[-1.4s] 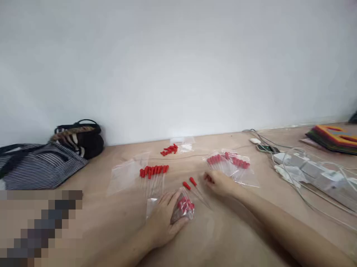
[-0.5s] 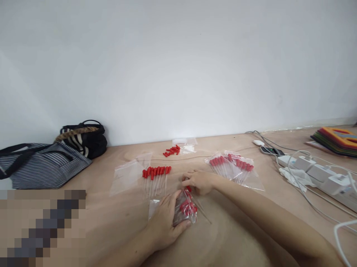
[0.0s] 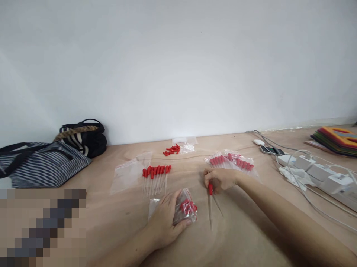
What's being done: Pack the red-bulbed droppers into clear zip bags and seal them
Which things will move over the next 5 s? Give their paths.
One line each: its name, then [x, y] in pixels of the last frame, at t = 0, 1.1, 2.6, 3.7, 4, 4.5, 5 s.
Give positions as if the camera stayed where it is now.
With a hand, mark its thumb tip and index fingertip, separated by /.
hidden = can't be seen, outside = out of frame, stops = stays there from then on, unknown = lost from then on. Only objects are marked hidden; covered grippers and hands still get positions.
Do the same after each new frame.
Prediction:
clear zip bag of droppers: [180, 208] [183, 208] [183, 208] [187, 207] [187, 205] [185, 204] [201, 193]
pair of red-bulbed droppers: [212, 202] [214, 192] [214, 193] [196, 196] [194, 198] hidden hidden
left hand: [186, 221]/[183, 193] [189, 222]/[187, 192] [187, 221]/[181, 186] [195, 221]/[189, 186] [194, 216]/[187, 184] [192, 218]/[187, 184] [202, 200]/[204, 179]
right hand: [217, 194]/[208, 190] [224, 192]/[222, 190] [223, 195]/[222, 192] [196, 200]/[195, 191] [195, 191]/[193, 187] [197, 195]/[196, 189] [205, 188]/[207, 189]

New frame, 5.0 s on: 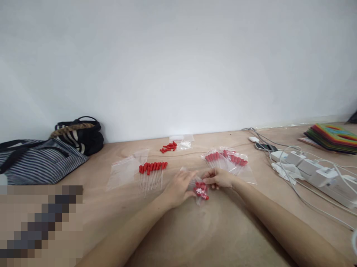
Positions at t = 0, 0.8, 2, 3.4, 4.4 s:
clear zip bag of droppers: [196, 188] [189, 170] [187, 170] stops
left hand: [197, 195]/[199, 175] [179, 182]/[182, 185] [183, 183]/[183, 180] [180, 181]/[182, 185] [180, 181]/[183, 185]
right hand: [200, 184]/[203, 185] [198, 180]/[193, 176] [190, 182]/[191, 172] [191, 175]/[187, 174] [195, 176]/[191, 171]

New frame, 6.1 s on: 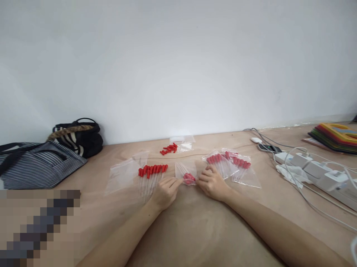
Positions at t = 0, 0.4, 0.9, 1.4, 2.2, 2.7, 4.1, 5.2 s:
left hand: [178, 183]/[185, 181] [181, 186]/[186, 181] [181, 185]/[182, 189] [181, 185]/[182, 190] [179, 184]/[182, 180] [177, 182]/[182, 179] [180, 185]/[184, 188] [181, 186]/[185, 188]
right hand: [198, 179]/[200, 183] [200, 179]/[191, 175] [197, 179]/[189, 174] [198, 178]/[192, 175] [196, 178]/[196, 181] [196, 177]/[185, 173] [193, 182]/[188, 178] [197, 181]/[191, 179]

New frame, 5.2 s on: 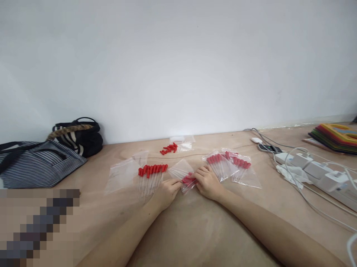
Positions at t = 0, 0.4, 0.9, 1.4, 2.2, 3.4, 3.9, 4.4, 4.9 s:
left hand: [181, 186]/[185, 188] [178, 186]/[183, 188] [179, 192]/[184, 186] [175, 191]/[180, 190] [179, 189]/[182, 188] [178, 191]/[181, 192] [182, 191]/[185, 191] [183, 191]/[186, 191] [177, 188]/[181, 188]
right hand: [197, 181]/[191, 180] [194, 183]/[189, 181] [200, 185]/[199, 187] [197, 185]/[194, 187] [197, 187]/[193, 189] stops

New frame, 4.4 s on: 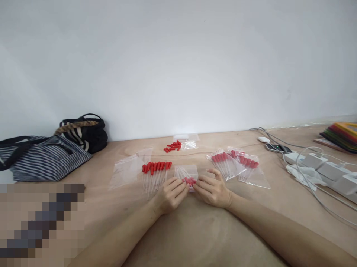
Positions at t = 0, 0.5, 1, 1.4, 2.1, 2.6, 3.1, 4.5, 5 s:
clear zip bag of droppers: [187, 177] [189, 177] [190, 177] [189, 177] [187, 176] [189, 176] [185, 177] [225, 160] [218, 162]
left hand: [187, 189]/[190, 189] [181, 185]/[185, 185] [181, 187]/[188, 186] [185, 188]/[189, 186] [186, 190]/[190, 189] [179, 188]/[183, 188] [175, 184]/[179, 186] [179, 186]/[181, 186] [137, 168]/[132, 165]
right hand: [198, 187]/[195, 188] [199, 185]/[196, 187] [198, 183]/[196, 186] [197, 184]/[194, 186] [194, 187]/[191, 189] [201, 184]/[198, 185] [204, 185]/[198, 177] [219, 153]/[223, 154] [215, 155]/[214, 151]

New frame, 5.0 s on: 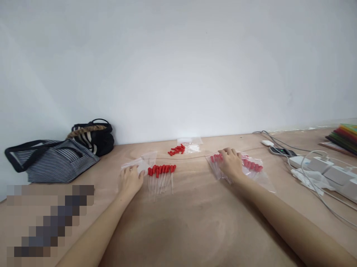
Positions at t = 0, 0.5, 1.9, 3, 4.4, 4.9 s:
clear zip bag: [132, 168] [131, 166] [172, 195] [172, 195] [178, 197] [178, 197]
small bunch of red-bulbed droppers: [172, 177] [172, 177] [197, 166] [196, 183] [203, 198] [192, 197]
left hand: [143, 171]/[138, 168] [132, 168]/[134, 172] [183, 207]/[178, 194] [197, 211]/[191, 176] [193, 213]/[183, 182] [194, 213]/[184, 183]
right hand: [219, 158]/[218, 154] [195, 181]/[193, 181] [201, 170]/[199, 170] [192, 179]/[193, 186] [201, 202]/[207, 209] [198, 203]/[193, 196]

